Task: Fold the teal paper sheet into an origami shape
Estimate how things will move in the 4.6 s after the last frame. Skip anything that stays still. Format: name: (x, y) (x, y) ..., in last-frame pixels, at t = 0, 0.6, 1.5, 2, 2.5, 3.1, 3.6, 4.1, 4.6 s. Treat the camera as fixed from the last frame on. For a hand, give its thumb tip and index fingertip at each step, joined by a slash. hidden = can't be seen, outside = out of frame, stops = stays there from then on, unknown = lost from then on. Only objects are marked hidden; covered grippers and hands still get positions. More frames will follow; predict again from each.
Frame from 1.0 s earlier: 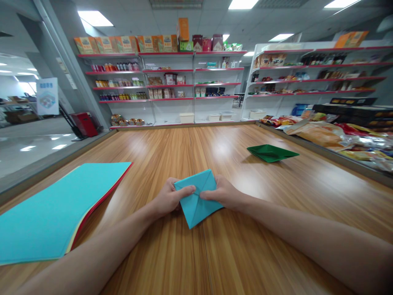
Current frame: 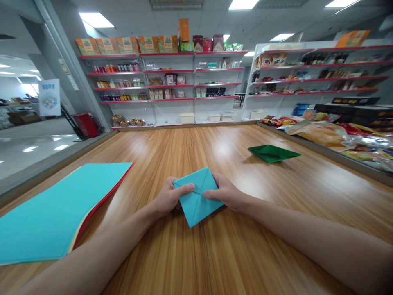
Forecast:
folded teal paper: (198, 195) (198, 195) (196, 193) (196, 192) (195, 189) (196, 190) (195, 190) (194, 189) (192, 187)
left hand: (194, 186)/(182, 198) (194, 186)/(182, 197) (192, 183)/(181, 194) (191, 183)/(180, 193) (191, 181)/(187, 189) (191, 182)/(181, 192) (190, 181)/(188, 188) (189, 180)/(188, 186) (188, 179)/(187, 183)

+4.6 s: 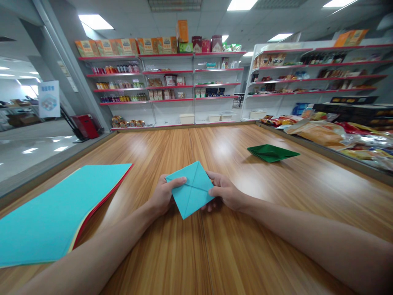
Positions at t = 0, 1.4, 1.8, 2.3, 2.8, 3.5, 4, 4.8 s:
right hand: (208, 194)/(194, 181) (211, 197)/(194, 184) (213, 199)/(192, 184) stops

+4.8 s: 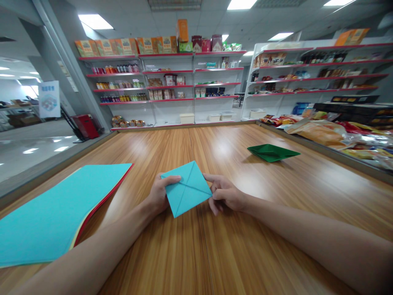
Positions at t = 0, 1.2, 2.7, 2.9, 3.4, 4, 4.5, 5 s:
folded teal paper: (186, 188) (198, 192) (198, 193) (198, 193) (195, 190) (195, 191) (192, 187) (197, 183)
left hand: (181, 178)/(180, 179) (196, 186)/(183, 199) (193, 188)/(181, 201) (192, 188)/(180, 201) (189, 184)/(178, 197) (187, 184)/(176, 195) (184, 181)/(174, 190) (187, 181)/(189, 184)
right hand: (214, 200)/(192, 178) (202, 193)/(200, 185) (204, 194)/(199, 184) (204, 194)/(199, 183) (205, 194)/(196, 182) (206, 194)/(197, 183) (207, 190)/(195, 178) (208, 174)/(206, 176)

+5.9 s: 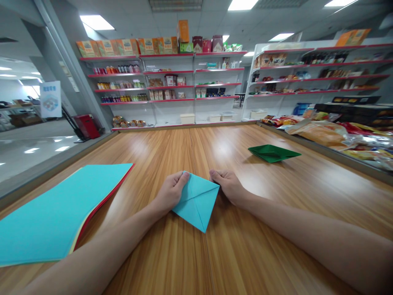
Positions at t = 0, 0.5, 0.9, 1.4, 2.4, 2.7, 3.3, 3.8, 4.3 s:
folded teal paper: (196, 199) (195, 198) (193, 175) (206, 180) (183, 198) (181, 195) (186, 194) (196, 171) (191, 188)
left hand: (189, 173)/(184, 186) (187, 171)/(181, 186) (179, 167)/(180, 178) (196, 188)/(199, 195) (172, 166)/(167, 188) (167, 165)/(163, 186) (167, 163)/(167, 184) (171, 165)/(178, 168) (183, 177)/(191, 176)
right hand: (211, 170)/(213, 188) (208, 177)/(212, 196) (222, 168)/(209, 188) (206, 180)/(204, 178) (180, 217)/(186, 214) (175, 222)/(185, 233) (176, 206)/(181, 215) (194, 181)/(196, 190) (199, 184)/(186, 179)

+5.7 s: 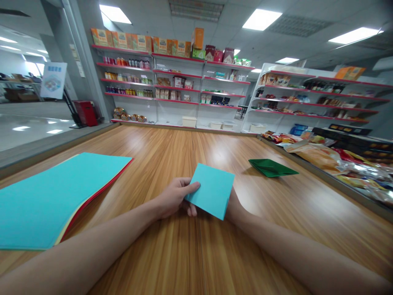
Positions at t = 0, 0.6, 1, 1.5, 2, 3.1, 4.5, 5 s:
folded teal paper: (211, 190) (197, 185) (194, 184) (196, 183) (196, 179) (195, 179) (196, 190) (191, 181)
left hand: (202, 184)/(201, 194) (190, 177)/(196, 175) (185, 173)/(191, 171) (187, 173)/(193, 174) (192, 181)/(190, 162) (193, 185)/(189, 161) (204, 210)/(205, 172) (196, 189)/(205, 183)
right hand: (207, 187)/(202, 183) (206, 192)/(193, 187) (204, 195)/(192, 186) (204, 193)/(192, 184) (200, 192)/(194, 182) (199, 192)/(193, 184) (200, 198)/(191, 200) (200, 190)/(200, 188)

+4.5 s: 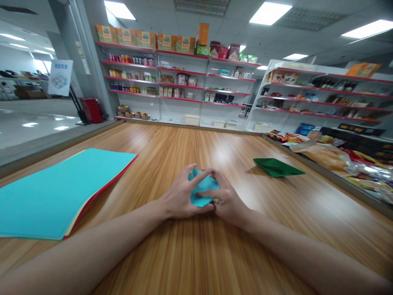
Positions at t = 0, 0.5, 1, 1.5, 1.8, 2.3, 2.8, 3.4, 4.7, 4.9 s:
folded teal paper: (203, 188) (197, 179) (198, 182) (197, 184) (193, 187) (195, 185) (199, 186) (201, 184) stops
left hand: (210, 208)/(211, 170) (203, 187)/(211, 181) (203, 185)/(200, 193) (200, 183)/(203, 170) (200, 184)/(203, 174) (198, 180)/(202, 186) (202, 184)/(201, 195) (205, 188)/(204, 193) (206, 188)/(208, 199) (206, 186)/(205, 199)
right hand: (206, 196)/(197, 197) (206, 188)/(206, 186) (209, 187)/(210, 191) (216, 180)/(211, 184) (214, 183)/(210, 186) (215, 182)/(211, 176) (211, 185)/(205, 181) (213, 183)/(206, 179) (213, 188)/(207, 180) (215, 186)/(207, 181)

